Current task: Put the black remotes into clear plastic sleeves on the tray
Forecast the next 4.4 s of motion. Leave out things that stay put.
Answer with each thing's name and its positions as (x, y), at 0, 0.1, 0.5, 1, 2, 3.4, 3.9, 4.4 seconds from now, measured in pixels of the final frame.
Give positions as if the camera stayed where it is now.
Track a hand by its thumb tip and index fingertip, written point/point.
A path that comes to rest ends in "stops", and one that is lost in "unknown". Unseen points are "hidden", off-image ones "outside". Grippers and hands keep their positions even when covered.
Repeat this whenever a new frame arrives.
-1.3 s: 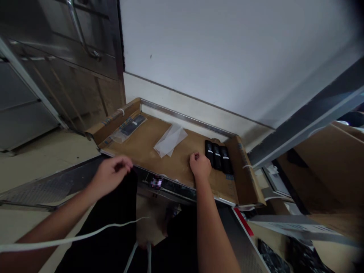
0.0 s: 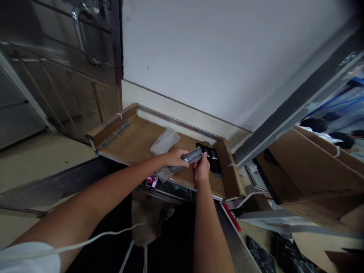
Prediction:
black remote with white label: (192, 156) (192, 156) (187, 161) (185, 157) (178, 150) (177, 153) (175, 151) (174, 148)
clear plastic sleeve: (180, 163) (180, 163) (181, 165) (180, 163) (186, 135) (200, 136) (202, 158) (177, 172)
left hand: (189, 166)/(192, 161) (190, 167)/(193, 162) (184, 167)/(186, 158) (180, 171)/(183, 154) (180, 167)/(177, 162) (180, 153)/(178, 162) (179, 156)/(175, 159) (178, 153)/(175, 157)
right hand: (204, 152)/(198, 160) (205, 152)/(199, 161) (204, 152)/(199, 160) (201, 144)/(197, 153) (200, 120)/(196, 127) (217, 126)/(214, 129) (212, 147)/(210, 149) (175, 154)/(178, 142)

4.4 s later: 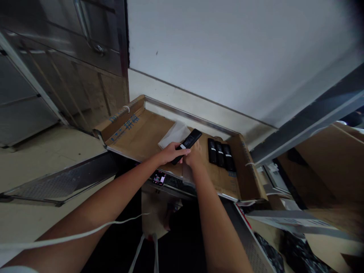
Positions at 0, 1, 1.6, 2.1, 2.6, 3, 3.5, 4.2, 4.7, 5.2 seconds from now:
black remote with white label: (186, 146) (187, 146) (187, 145) (186, 145) (186, 146) (187, 145) (187, 145) (187, 145) (186, 145) (164, 134)
clear plastic sleeve: (188, 170) (188, 172) (188, 171) (196, 173) (195, 173) (195, 172) hidden hidden hidden (194, 151)
left hand: (191, 150)/(186, 155) (190, 150)/(187, 155) (190, 149)/(186, 154) (191, 149)/(187, 153) (191, 149)/(187, 153) (191, 149)/(187, 154) (191, 149)/(187, 153) (191, 148)/(186, 153) (190, 148)/(186, 153) (168, 132)/(167, 140)
right hand: (186, 150)/(189, 138) (182, 154)/(187, 142) (183, 153)/(187, 145) (190, 149)/(195, 142) (188, 148)/(195, 142) (188, 148)/(195, 141) (188, 146)/(195, 138) (192, 138)/(197, 132) (189, 140)/(195, 133) (186, 156)/(193, 155)

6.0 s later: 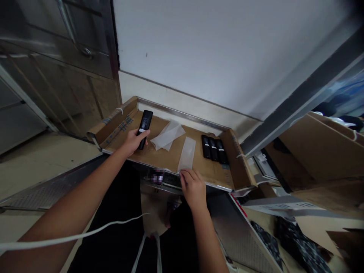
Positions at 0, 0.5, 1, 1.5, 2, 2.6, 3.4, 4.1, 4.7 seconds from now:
black remote with white label: (144, 130) (143, 129) (145, 129) (161, 132) (199, 142) (194, 140) (199, 143) stops
clear plastic sleeve: (187, 155) (191, 147) (171, 133) (175, 136) stops
left hand: (149, 131)/(146, 136) (149, 131)/(146, 136) (151, 131)/(146, 136) (165, 133)/(165, 140) (184, 135)/(185, 136) (150, 131)/(150, 133) stops
right hand: (181, 176)/(177, 172) (193, 160)/(192, 159) (167, 149)/(168, 145) (177, 148)/(175, 147) (186, 148)/(192, 143) (188, 144)/(198, 139) (198, 146)/(201, 143) stops

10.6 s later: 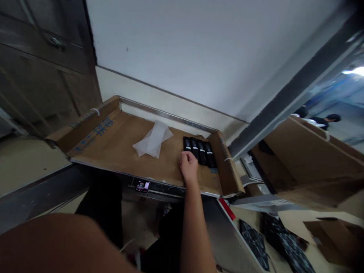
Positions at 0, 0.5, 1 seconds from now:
right hand: (183, 153)/(181, 156) (183, 154)/(180, 156) (172, 152)/(169, 153)

